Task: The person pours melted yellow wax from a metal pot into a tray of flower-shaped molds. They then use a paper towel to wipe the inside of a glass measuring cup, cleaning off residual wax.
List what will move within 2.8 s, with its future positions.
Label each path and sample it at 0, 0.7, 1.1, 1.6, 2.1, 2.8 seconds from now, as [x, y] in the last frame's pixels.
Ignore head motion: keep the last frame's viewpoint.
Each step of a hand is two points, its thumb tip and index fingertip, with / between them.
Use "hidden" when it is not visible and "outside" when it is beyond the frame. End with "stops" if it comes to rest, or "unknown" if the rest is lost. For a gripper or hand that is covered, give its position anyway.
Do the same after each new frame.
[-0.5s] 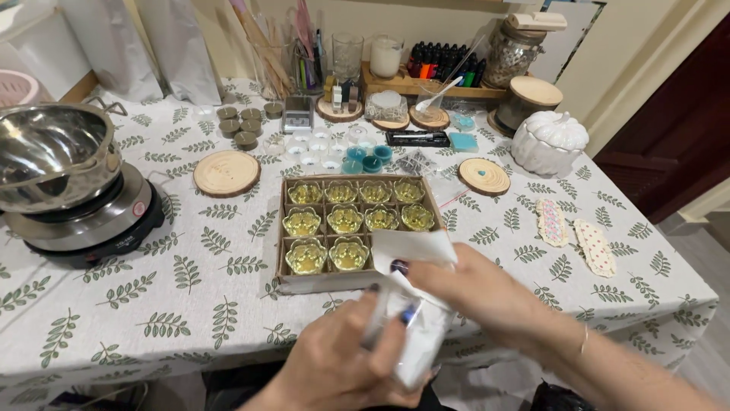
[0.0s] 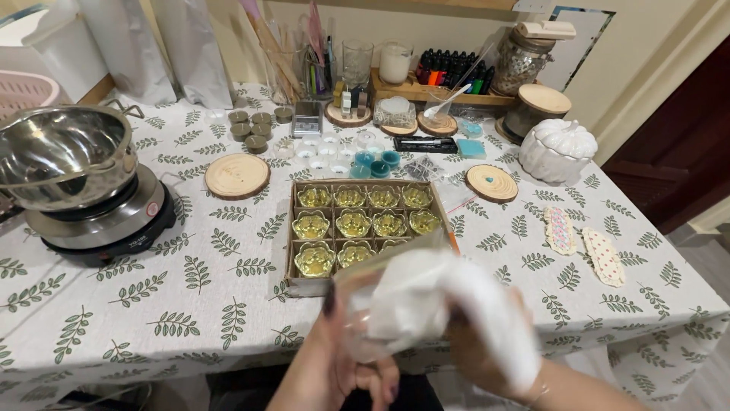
clear glass measuring beaker: [382, 303] [392, 353] [381, 342] [302, 304] [325, 310] [339, 315]
white paper towel: [451, 299] [418, 336] [430, 314] [494, 308] [508, 291] [435, 368]
left hand: [379, 329]/[357, 256] [383, 381]/[390, 353] [412, 381]/[344, 293] [218, 310]/[290, 251] [241, 284]/[330, 264] [266, 286]/[339, 266]
right hand: [450, 299]/[440, 275] [425, 346]/[397, 320] [423, 292]/[402, 277] [496, 296]/[493, 261] [530, 313]/[509, 277] [460, 359]/[458, 315]

